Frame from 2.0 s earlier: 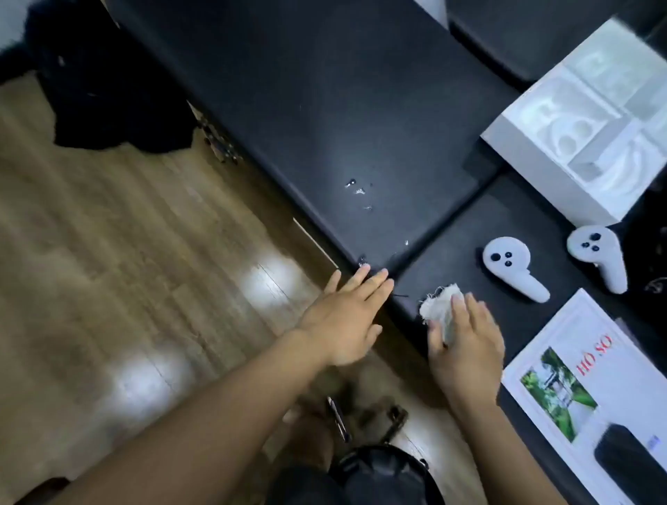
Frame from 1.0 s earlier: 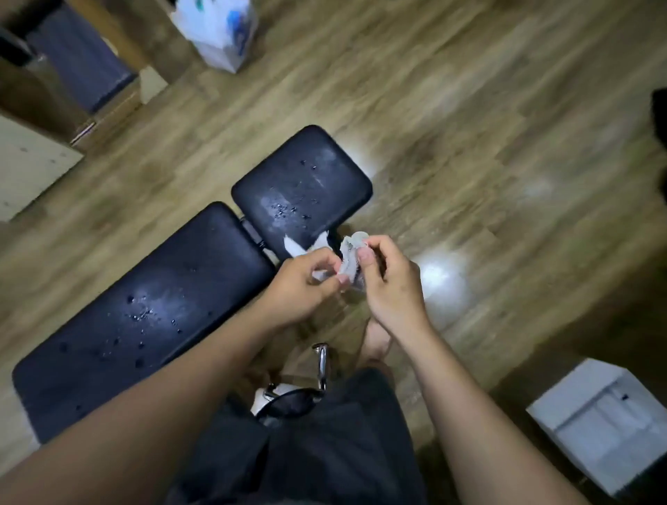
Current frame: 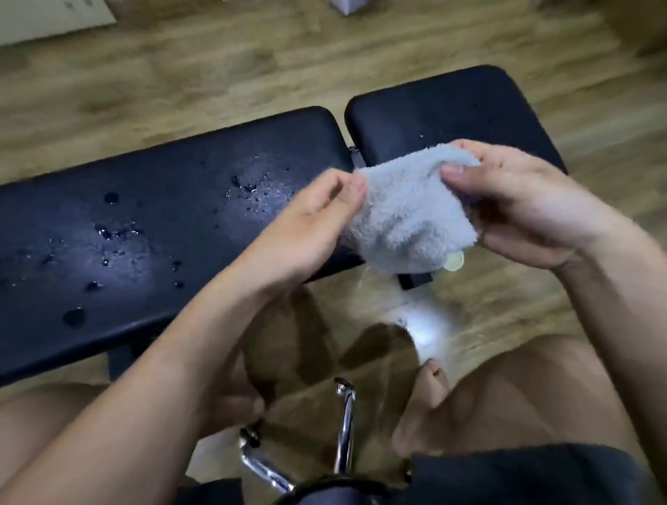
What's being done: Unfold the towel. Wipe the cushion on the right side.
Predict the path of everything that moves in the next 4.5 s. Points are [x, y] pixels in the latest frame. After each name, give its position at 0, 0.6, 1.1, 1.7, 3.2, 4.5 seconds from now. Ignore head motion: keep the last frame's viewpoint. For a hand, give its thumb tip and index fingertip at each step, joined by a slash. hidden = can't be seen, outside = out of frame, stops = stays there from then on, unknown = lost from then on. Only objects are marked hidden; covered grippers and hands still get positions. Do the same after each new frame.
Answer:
small white towel: [409, 211] [358, 421] [394, 418] [416, 398] [591, 151] [531, 131]
left hand: [367, 180]/[370, 210] [323, 362]/[323, 365] [379, 401]/[383, 394] [415, 383]/[395, 345] [494, 245]/[473, 212] [409, 194]/[384, 165]
right hand: [432, 183]/[427, 187] [400, 407]/[409, 428] [422, 426]/[425, 391] [443, 357]/[457, 335] [595, 166]/[582, 168] [547, 143]/[539, 142]

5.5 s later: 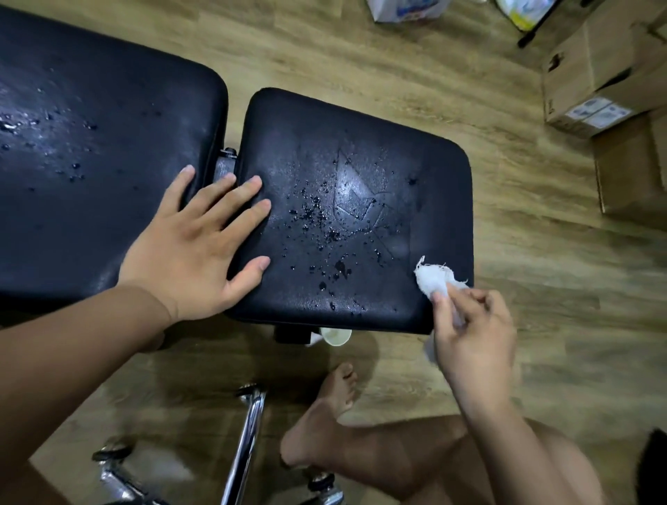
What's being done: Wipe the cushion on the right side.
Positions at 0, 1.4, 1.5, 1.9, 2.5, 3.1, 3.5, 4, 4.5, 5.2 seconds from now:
small white towel: [438, 285] [416, 247] [414, 305] [416, 157] [450, 187] [431, 298] [440, 134] [402, 250] [420, 220] [423, 281]
right hand: [440, 282]/[442, 277] [414, 265]/[416, 266] [411, 318]/[414, 306] [418, 137]/[423, 141] [459, 184]/[464, 184] [431, 303]/[439, 308] [447, 143]/[455, 134] [410, 258]/[416, 250] [425, 239]/[425, 229] [427, 288]/[423, 270]

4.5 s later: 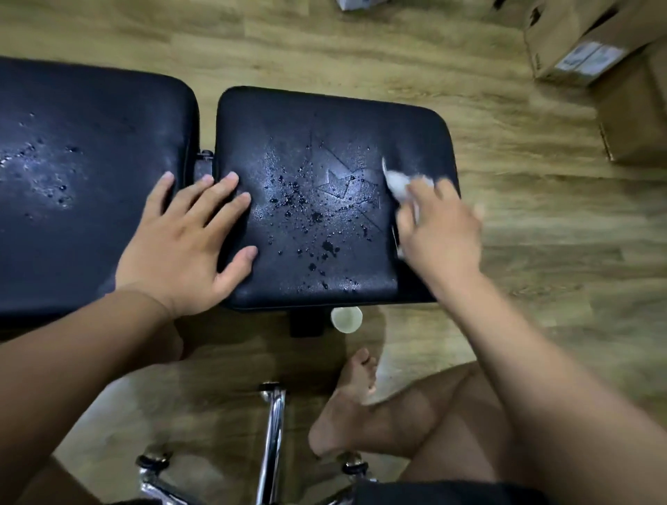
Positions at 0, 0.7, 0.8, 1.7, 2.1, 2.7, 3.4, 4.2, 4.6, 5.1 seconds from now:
small white towel: [402, 190] [414, 249] [412, 197] [385, 267] [363, 108] [357, 174] [351, 231] [455, 263] [321, 279] [478, 265]
right hand: [409, 207]/[409, 198] [418, 255]/[412, 239] [427, 204]/[422, 194] [387, 258]/[385, 248] [372, 111]/[374, 102] [359, 154]/[361, 145] [352, 232]/[352, 217] [459, 267]/[460, 245] [319, 291]/[318, 273] [480, 274]/[483, 256]

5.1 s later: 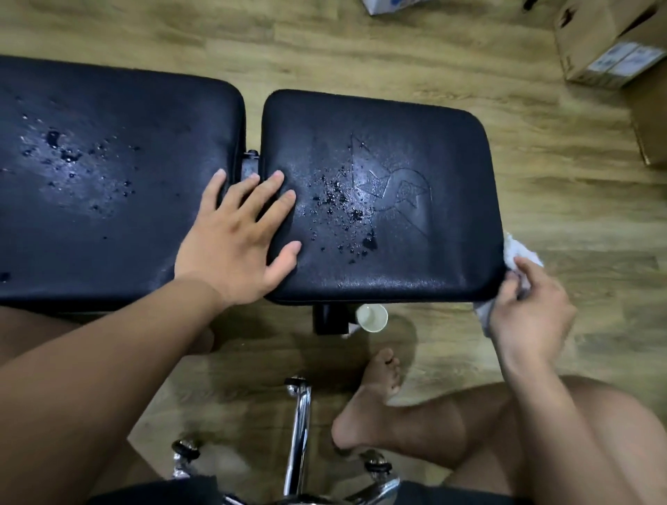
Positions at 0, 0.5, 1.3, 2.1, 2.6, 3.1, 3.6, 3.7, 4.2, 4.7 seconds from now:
small white towel: [515, 266] [441, 192] [459, 108] [393, 89] [409, 102] [231, 134] [402, 132] [284, 128] [445, 110] [436, 114]
left hand: [292, 241]/[281, 190] [292, 239]/[280, 189] [291, 240]/[280, 192] [291, 242]/[282, 193] [291, 243]/[279, 194] [288, 243]/[273, 206] [290, 242]/[279, 194] stops
right hand: [519, 274]/[519, 256] [456, 195]/[451, 182] [469, 110]/[468, 99] [408, 98]/[411, 88] [428, 123]/[429, 121] [245, 145]/[239, 139] [392, 147]/[389, 137] [298, 147]/[293, 137] [444, 123]/[445, 111] [451, 127]/[452, 115]

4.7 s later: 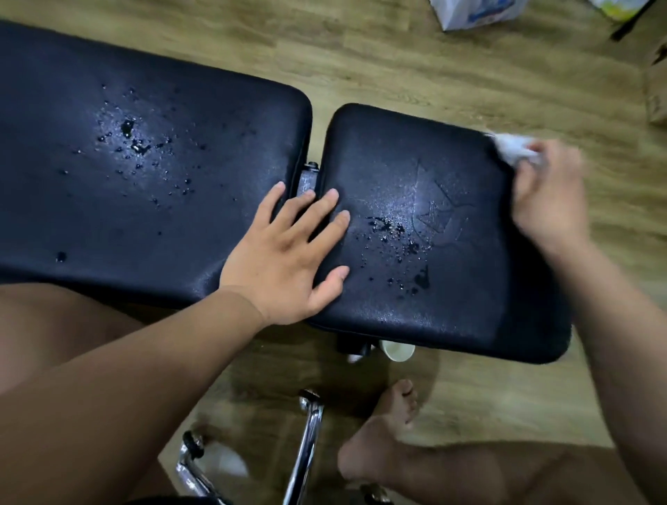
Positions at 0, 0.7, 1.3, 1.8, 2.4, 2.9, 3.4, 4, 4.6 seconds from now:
small white towel: [514, 150] [425, 320] [381, 103] [348, 292] [340, 101] [341, 263] [333, 123] [343, 216] [319, 160]
left hand: [337, 261]/[332, 209] [338, 263]/[332, 210] [339, 263]/[333, 210] [327, 247]/[328, 209] [336, 251]/[330, 208] [333, 252]/[327, 215] [331, 250]/[329, 217] [326, 240]/[316, 207] [329, 248]/[317, 219]
right hand: [530, 167]/[531, 154] [439, 335]/[432, 321] [400, 100]/[402, 97] [365, 316]/[353, 301] [352, 98]/[348, 88] [336, 286]/[331, 281] [333, 135]/[333, 130] [339, 238]/[332, 227] [322, 145]/[313, 149]

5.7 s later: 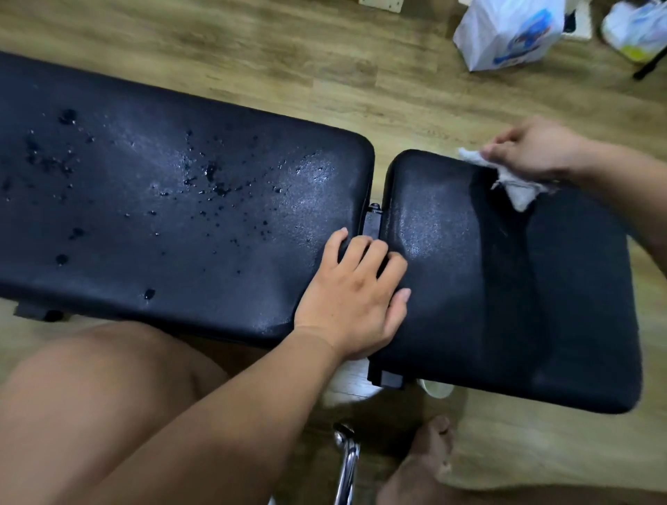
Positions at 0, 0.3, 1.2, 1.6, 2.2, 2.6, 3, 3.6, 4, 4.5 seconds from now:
small white towel: [511, 179] [432, 171] [450, 176] [500, 182] [412, 152] [527, 204] [586, 215] [558, 186] [606, 219] [634, 334]
right hand: [482, 149]/[494, 164] [415, 144]/[413, 150] [420, 142]/[416, 153] [462, 147]/[458, 164] [423, 144]/[414, 150] [487, 156]/[479, 172] [572, 177]/[563, 187] [546, 178]/[530, 183] [610, 197]/[597, 213] [637, 290]/[616, 300]

